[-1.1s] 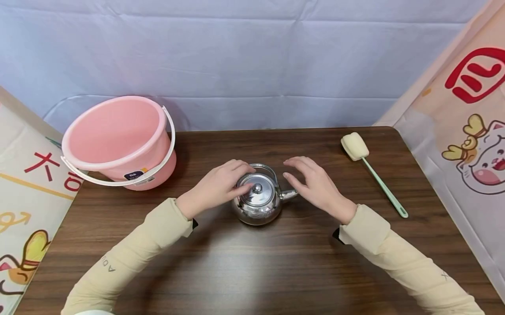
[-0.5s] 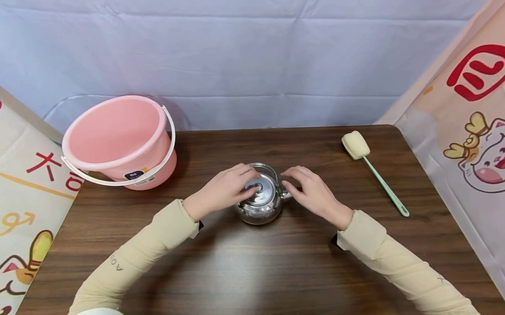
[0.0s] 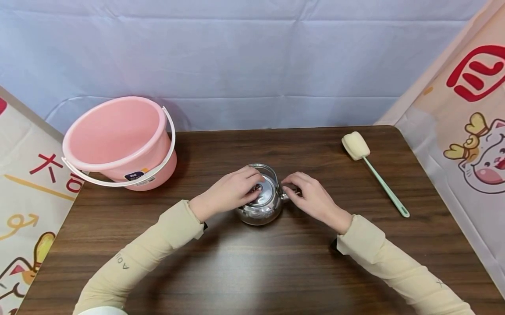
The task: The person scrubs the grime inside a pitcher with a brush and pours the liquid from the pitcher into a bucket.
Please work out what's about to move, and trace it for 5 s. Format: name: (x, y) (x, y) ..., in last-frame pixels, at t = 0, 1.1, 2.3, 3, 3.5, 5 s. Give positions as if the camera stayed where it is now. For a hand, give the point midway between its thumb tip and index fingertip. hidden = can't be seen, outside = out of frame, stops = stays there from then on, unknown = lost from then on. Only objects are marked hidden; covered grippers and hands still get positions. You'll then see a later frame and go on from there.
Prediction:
round metal teapot lid: (260, 190) (261, 190) (259, 178) (246, 162) (237, 154) (217, 155)
left hand: (268, 186) (268, 190) (266, 177) (254, 161) (244, 150) (224, 151)

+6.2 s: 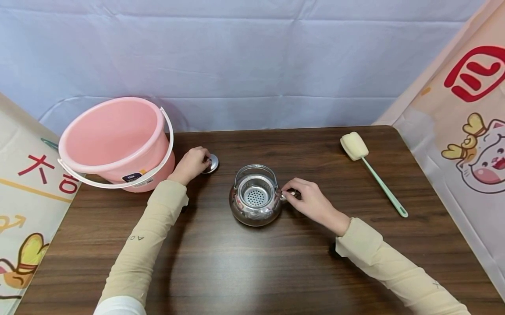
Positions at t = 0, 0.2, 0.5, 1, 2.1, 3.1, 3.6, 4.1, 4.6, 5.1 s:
left hand: (216, 160) (216, 160) (216, 160) (219, 160) (244, 170) (263, 195) (265, 202) (265, 207) stops

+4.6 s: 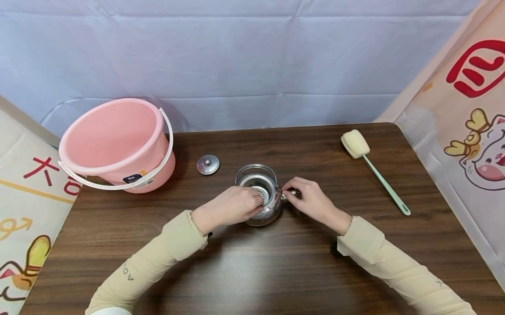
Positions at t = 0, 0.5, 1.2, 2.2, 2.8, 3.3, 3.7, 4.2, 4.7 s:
perforated metal tea strainer: (258, 191) (258, 191) (257, 191) (256, 186) (257, 176) (253, 164) (247, 152) (242, 146) (238, 145)
left hand: (264, 208) (264, 209) (264, 206) (263, 199) (260, 190) (256, 178) (250, 166) (247, 158) (243, 156)

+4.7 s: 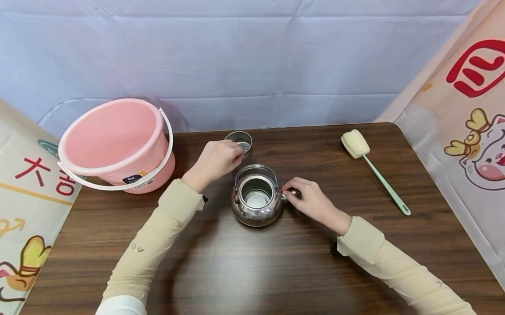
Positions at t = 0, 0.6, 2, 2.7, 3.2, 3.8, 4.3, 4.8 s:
perforated metal tea strainer: (238, 145) (235, 149) (234, 155) stops
left hand: (243, 156) (240, 159) (238, 165) (243, 163) (241, 160) (241, 170) (239, 178) (243, 186)

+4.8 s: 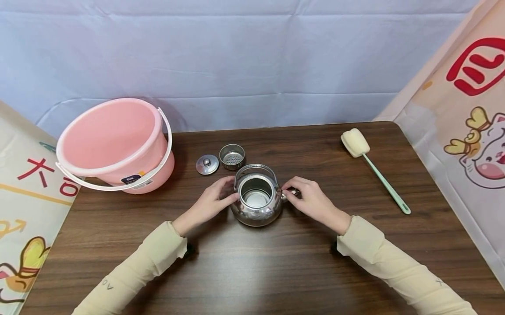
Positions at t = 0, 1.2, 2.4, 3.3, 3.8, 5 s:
right hand: (288, 191) (294, 187) (350, 171) (381, 168) (384, 173) (387, 171)

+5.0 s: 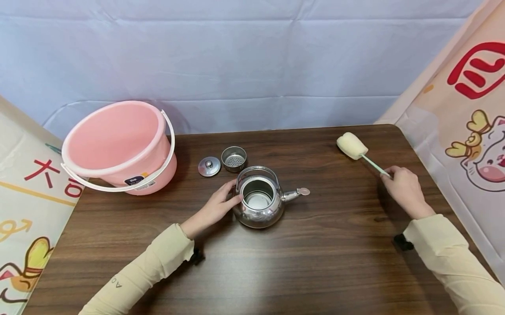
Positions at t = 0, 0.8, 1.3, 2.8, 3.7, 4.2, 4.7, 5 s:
sponge brush with green handle: (374, 164) (372, 158) (368, 154) (346, 154) (325, 165) (319, 172) (316, 179) (315, 180)
right hand: (388, 173) (387, 165) (382, 160) (362, 159) (341, 169) (334, 174) (330, 180) (328, 181)

